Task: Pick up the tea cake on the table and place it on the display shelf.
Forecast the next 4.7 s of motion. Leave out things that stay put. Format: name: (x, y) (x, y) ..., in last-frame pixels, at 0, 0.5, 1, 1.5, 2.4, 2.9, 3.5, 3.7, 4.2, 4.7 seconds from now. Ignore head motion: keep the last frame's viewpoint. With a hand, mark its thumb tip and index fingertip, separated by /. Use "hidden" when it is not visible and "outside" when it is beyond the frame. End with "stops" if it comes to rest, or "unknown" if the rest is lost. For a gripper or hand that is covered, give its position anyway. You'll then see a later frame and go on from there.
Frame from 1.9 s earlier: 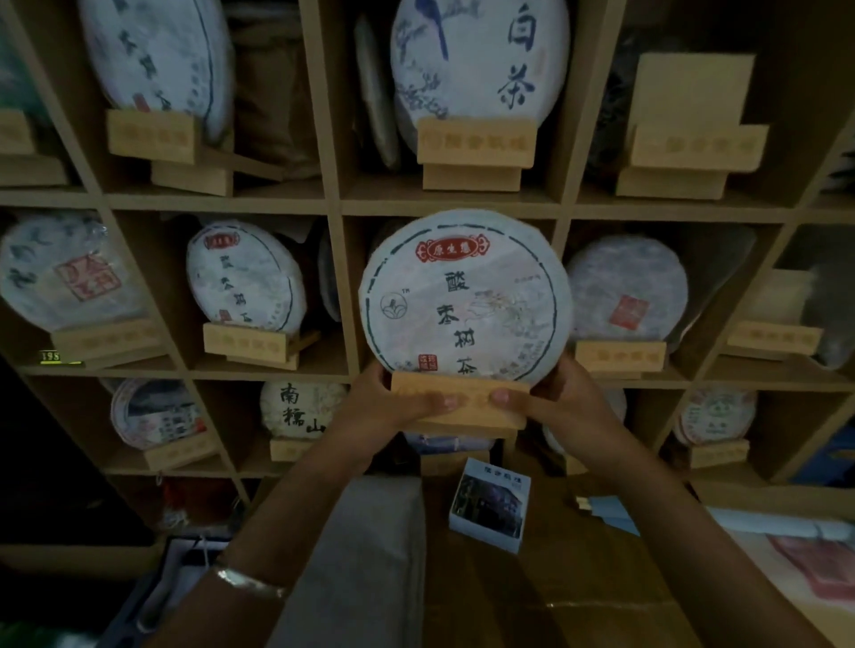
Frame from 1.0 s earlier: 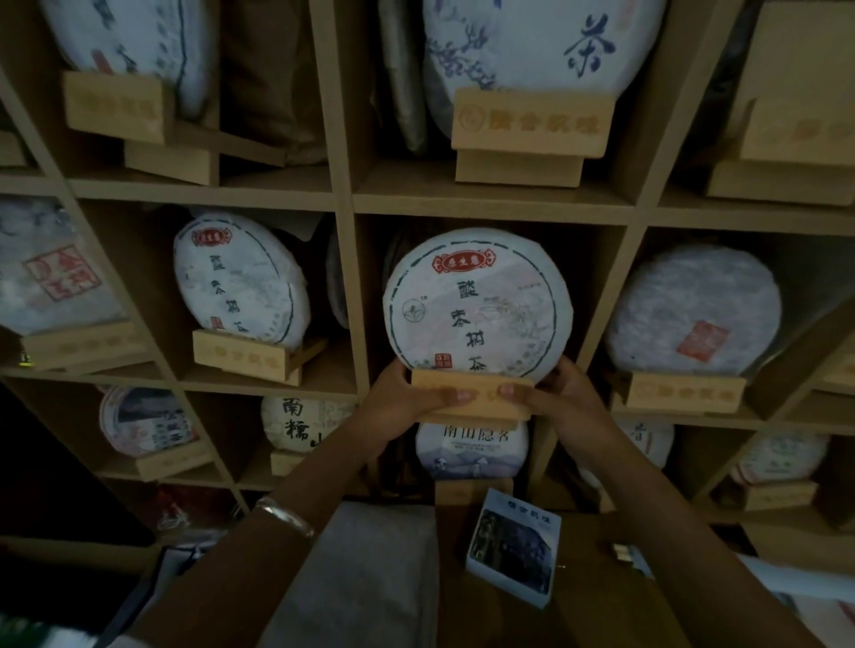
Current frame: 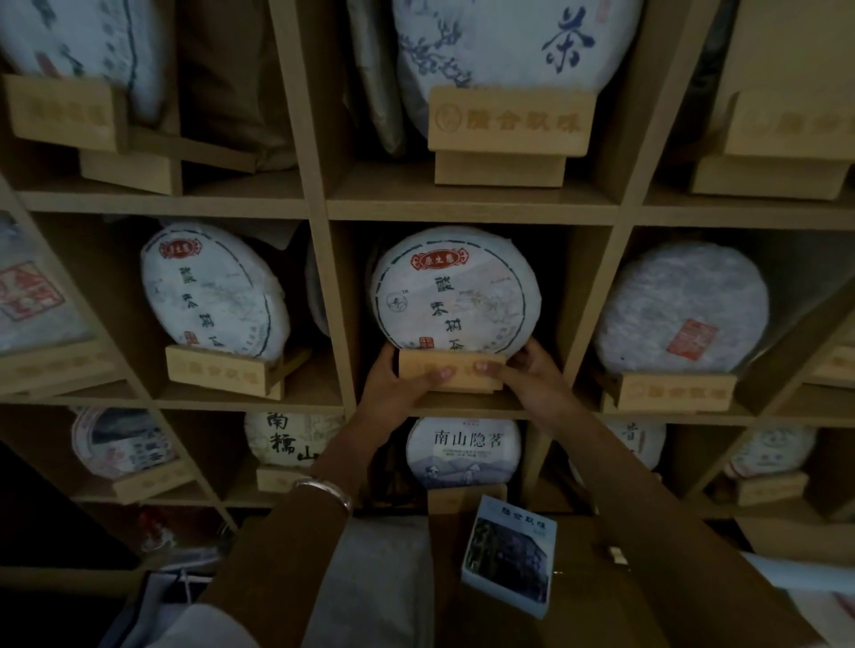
wooden tea cake stand: (452, 370) (452, 367) (453, 367) (435, 363) stops
left hand: (450, 372)/(422, 336) (451, 366)/(421, 338) (417, 383)/(388, 357) (528, 412)/(533, 388) unknown
right hand: (479, 366)/(494, 331) (478, 358)/(490, 330) (504, 370)/(514, 376) (626, 427)/(633, 428) unknown

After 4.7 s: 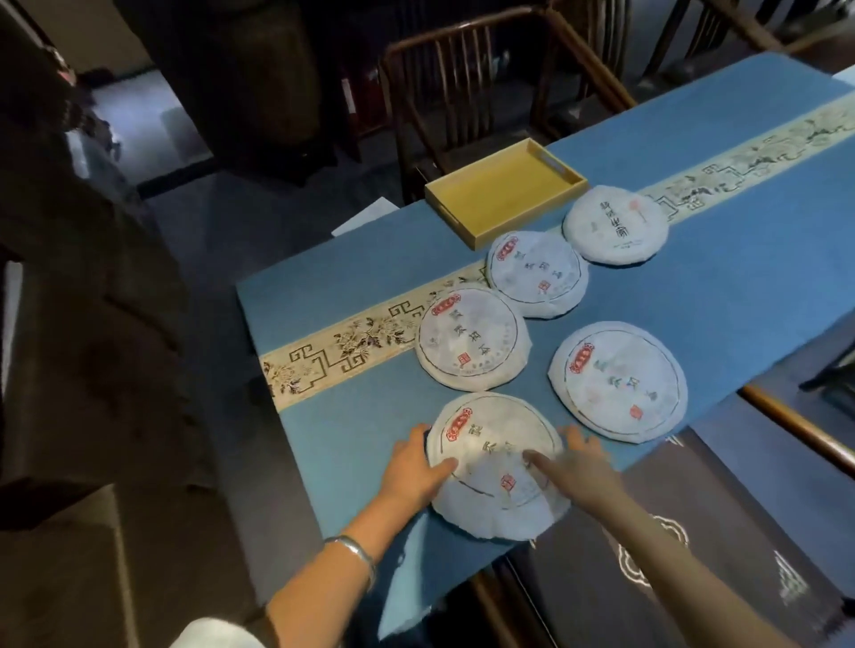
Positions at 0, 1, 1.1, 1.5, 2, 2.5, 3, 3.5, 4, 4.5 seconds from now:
white paper-wrapped tea cake with red label: (497, 464) (373, 461) (328, 465) outside hidden hidden hidden hidden hidden hidden
left hand: (459, 461)/(437, 433) (346, 457)/(316, 419) (296, 461)/(258, 424) outside unknown
right hand: (524, 452)/(555, 436) (390, 445)/(402, 417) (350, 448)/(352, 416) outside unknown

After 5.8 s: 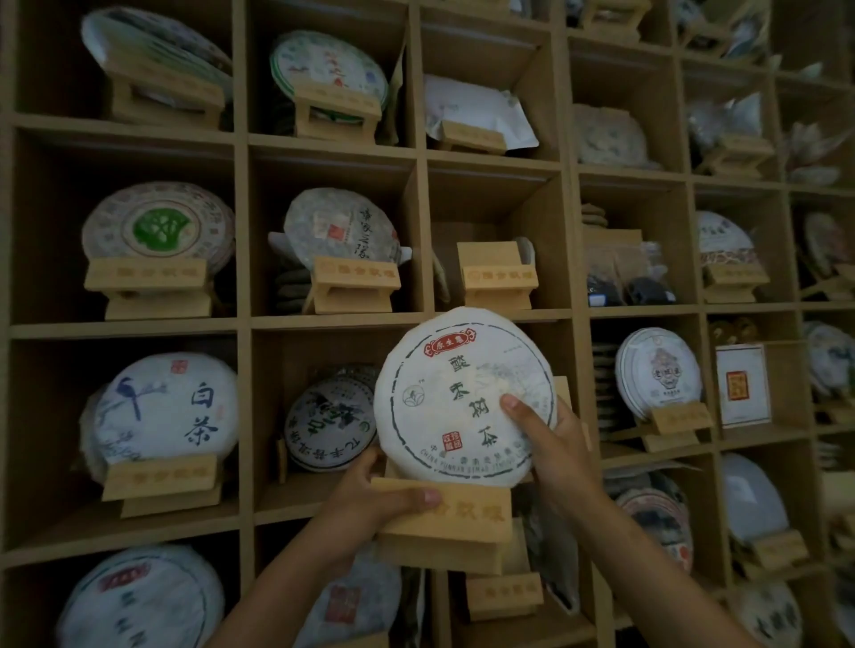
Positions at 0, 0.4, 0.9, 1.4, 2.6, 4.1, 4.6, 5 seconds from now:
white paper-wrapped tea cake with red label: (465, 401) (443, 428) (425, 435) (405, 446) (402, 462) (431, 462) (442, 496) (426, 491)
wooden tea cake stand: (445, 516) (440, 530) (427, 539) (410, 551) (411, 582) (439, 607) (445, 633) (428, 625)
left hand: (442, 510)/(417, 446) (439, 524)/(408, 472) (428, 534)/(394, 484) (405, 536)/(347, 463) (402, 579)/(335, 469) (426, 608)/(363, 499) (436, 631)/(376, 510) (418, 628)/(371, 517)
right hand: (504, 400)/(504, 382) (486, 417)/(483, 404) (485, 418)/(486, 405) (461, 462)/(460, 448) (452, 509)/(457, 472) (463, 424)/(464, 406) (460, 448)/(452, 455) (480, 495)/(483, 445)

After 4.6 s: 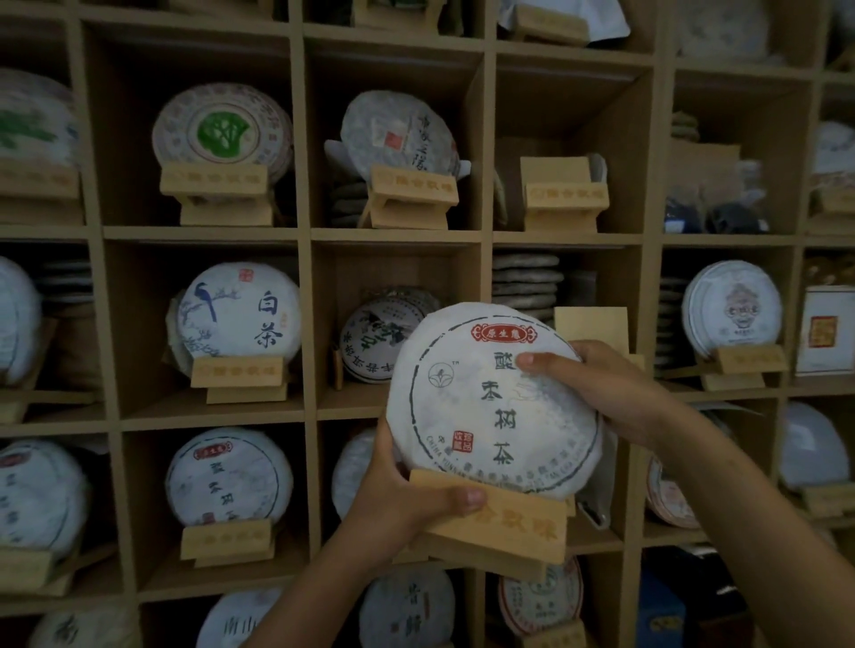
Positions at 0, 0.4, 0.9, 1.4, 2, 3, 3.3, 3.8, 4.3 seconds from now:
white paper-wrapped tea cake with red label: (496, 402) (481, 395) (457, 392) (477, 381) (488, 399) (483, 399) (483, 405) (485, 407) (478, 413)
wooden tea cake stand: (489, 521) (474, 513) (461, 494) (473, 504) (479, 535) (479, 528) (479, 531) (483, 539) (477, 544)
left hand: (486, 512)/(431, 411) (470, 506)/(426, 417) (463, 494)/(404, 415) (479, 489)/(413, 403) (431, 341)/(416, 279) (376, 351)/(378, 325) (399, 407)/(394, 364) (394, 397)/(411, 372) (394, 380)/(420, 383)
right hand: (518, 359)/(508, 366) (536, 402)/(541, 358) (483, 472)/(542, 375) (497, 481)/(539, 404) (501, 494)/(544, 425) (501, 498)/(550, 416) (501, 498)/(548, 424) (505, 504)/(552, 421) (503, 511)/(548, 433)

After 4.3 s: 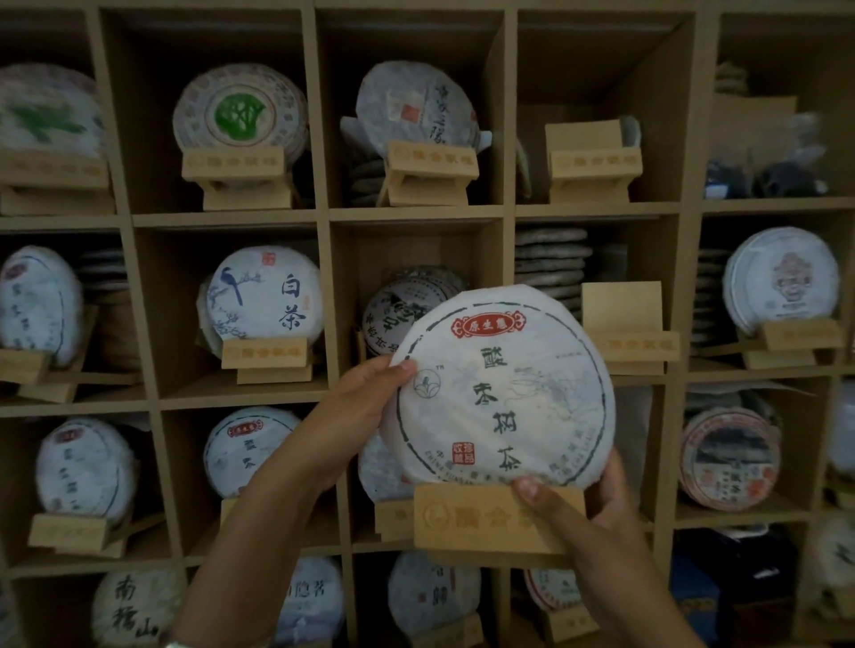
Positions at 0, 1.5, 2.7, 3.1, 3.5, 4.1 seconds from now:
white paper-wrapped tea cake with red label: (498, 391) (482, 412) (433, 392) (428, 376) (430, 330) (398, 272)
wooden tea cake stand: (497, 521) (491, 538) (452, 509) (440, 476) (443, 416) (408, 348)
left hand: (412, 359)/(438, 362) (444, 349)/(466, 360) (424, 357)/(449, 359) (387, 319)/(417, 338) (405, 411)/(391, 361) (394, 355)/(381, 314)
right hand: (523, 489)/(571, 412) (521, 520)/(551, 422) (490, 495)/(525, 408) (467, 456)/(513, 397) (478, 399)/(512, 354) (436, 330)/(469, 298)

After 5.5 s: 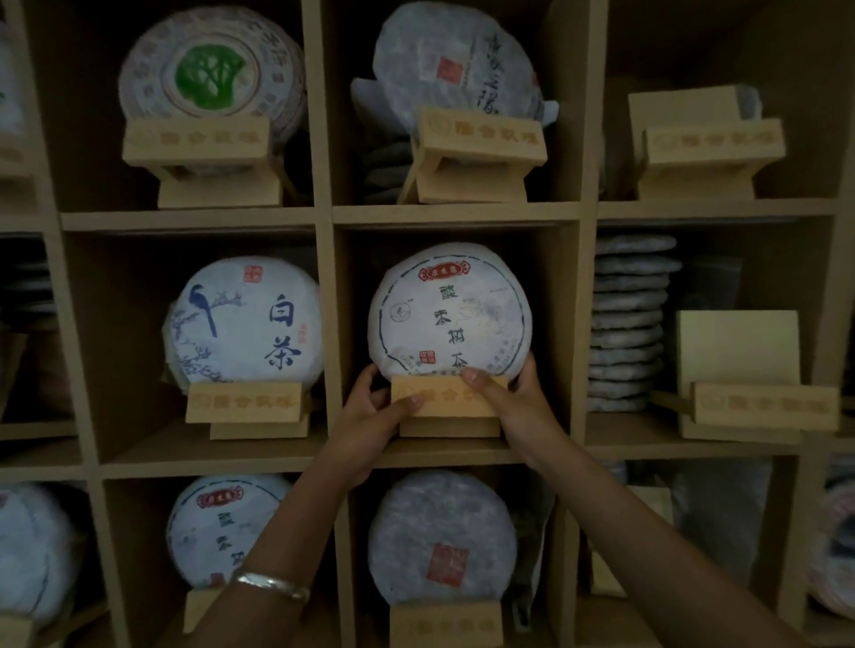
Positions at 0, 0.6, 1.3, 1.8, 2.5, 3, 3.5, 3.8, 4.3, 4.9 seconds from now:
white paper-wrapped tea cake with red label: (450, 317) (458, 317) (519, 327) (519, 327) hidden hidden hidden hidden hidden hidden
wooden tea cake stand: (449, 402) (457, 405) (486, 421) (486, 421) hidden hidden hidden hidden hidden hidden
left hand: (420, 399)/(401, 364) (424, 397)/(397, 372) (461, 460)/(464, 446) outside unknown
right hand: (463, 375)/(496, 335) (473, 378)/(488, 378) (565, 452)/(575, 427) outside unknown

